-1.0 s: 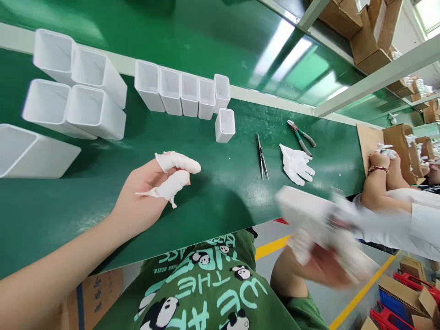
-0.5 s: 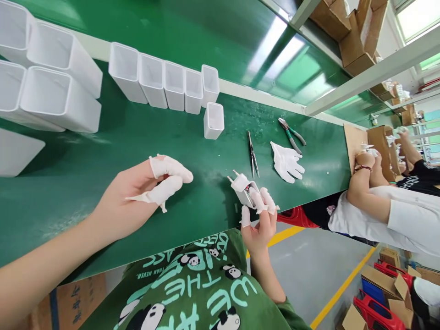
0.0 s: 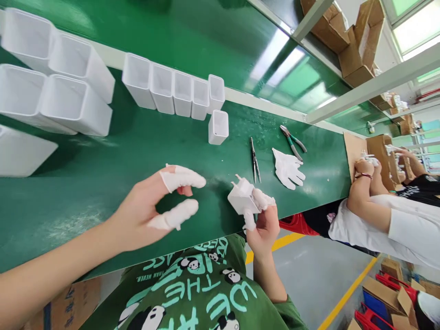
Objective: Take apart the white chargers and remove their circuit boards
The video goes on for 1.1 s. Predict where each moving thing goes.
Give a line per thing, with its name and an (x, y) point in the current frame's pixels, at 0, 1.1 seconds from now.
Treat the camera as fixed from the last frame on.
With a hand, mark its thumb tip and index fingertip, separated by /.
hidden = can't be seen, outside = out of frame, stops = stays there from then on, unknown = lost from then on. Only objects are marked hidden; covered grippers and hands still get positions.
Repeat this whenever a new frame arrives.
white charger with plug end: (243, 197) (209, 215)
left hand: (194, 198)/(206, 184) (194, 231)/(207, 181)
right hand: (248, 210)/(253, 195) (218, 206)/(203, 191)

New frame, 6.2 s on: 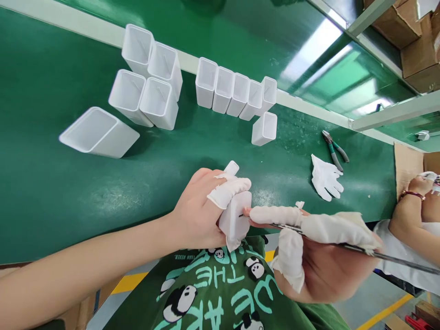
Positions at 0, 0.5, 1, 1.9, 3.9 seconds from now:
metal tweezers: hidden hidden (354, 269) (354, 187) hidden
left hand: (243, 213)/(255, 188) (244, 207)/(254, 182) (244, 208)/(253, 189) (251, 226)/(252, 198) (267, 256)/(243, 143)

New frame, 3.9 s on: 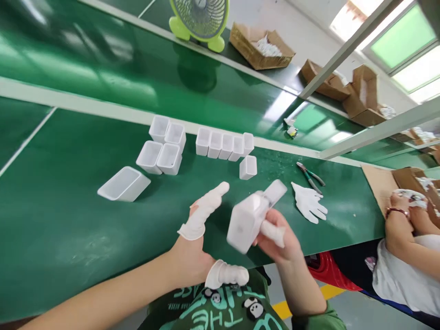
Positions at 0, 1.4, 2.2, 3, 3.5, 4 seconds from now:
white charger with plug end: (247, 222) (251, 91) stops
white charger shell: (169, 159) (169, 159) (180, 159) (233, 195) (232, 194) (234, 205)
circuit board with white pad and plug: (291, 129) (291, 129) (275, 145) (269, 166) stops
circuit board with yellow transformer and plug: (366, 158) (366, 158) (366, 158) (321, 137) (311, 127) (290, 185)
left hand: (251, 270)/(227, 184) (244, 247)/(256, 222) (181, 176)/(186, 176) (226, 204)/(230, 179) (221, 202)/(232, 182) (232, 214)/(234, 188)
right hand: (261, 219)/(248, 218) (260, 257)/(229, 243) (267, 148)/(275, 148) (306, 143)/(309, 137) (303, 127)/(306, 127) (296, 182)/(291, 179)

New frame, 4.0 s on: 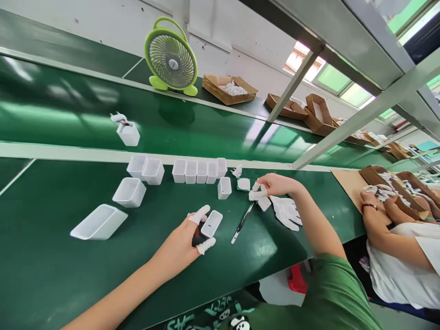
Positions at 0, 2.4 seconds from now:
white charger shell: (211, 225) (198, 266)
circuit board with yellow transformer and plug: (261, 197) (227, 270)
left hand: (209, 234)/(211, 208) (201, 266)/(221, 255)
right hand: (267, 194)/(262, 192) (224, 305)/(227, 244)

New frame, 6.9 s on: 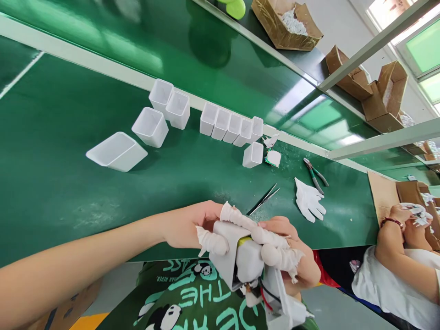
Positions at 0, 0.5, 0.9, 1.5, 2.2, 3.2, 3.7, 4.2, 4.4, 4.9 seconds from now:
white charger shell: (227, 252) (223, 254) (227, 228) (239, 215) (242, 213) (237, 211) (287, 227) (290, 228) (291, 228) (289, 225)
circuit board with yellow transformer and plug: (246, 259) (242, 257) (231, 234) (238, 214) (241, 211) (238, 211) (295, 227) (296, 224) (296, 223) (298, 220)
left hand: (227, 252)/(254, 241) (230, 246)/(253, 239) (229, 195)/(233, 182) (222, 215)/(227, 222) (221, 211)/(223, 218) (222, 195)/(234, 182) (226, 207)/(237, 202) (229, 209)/(237, 207) (229, 209)/(236, 209) (229, 218)/(240, 214)

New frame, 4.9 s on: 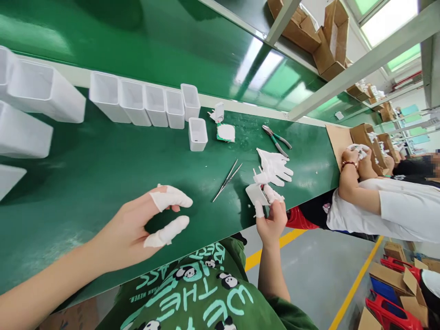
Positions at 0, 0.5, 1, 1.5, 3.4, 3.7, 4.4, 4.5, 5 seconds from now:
white charger shell: (256, 195) (195, 198) (194, 201) (309, 211) (131, 229) (154, 239) (148, 245) (154, 240) (142, 175)
left hand: (178, 213)/(188, 205) (172, 231)/(174, 188) (171, 230)/(172, 192) (170, 220)/(187, 197) (164, 233)/(154, 183) (174, 248)/(179, 205) (178, 248)/(188, 215) (176, 228)/(190, 212) (159, 183)/(146, 150)
right hand: (258, 204)/(262, 193) (208, 196)/(193, 186) (206, 196)/(190, 189) (279, 200)/(280, 196) (240, 186)/(228, 180) (223, 196)/(207, 190) (195, 208)/(179, 175) (194, 208)/(181, 172) (230, 164)/(235, 137)

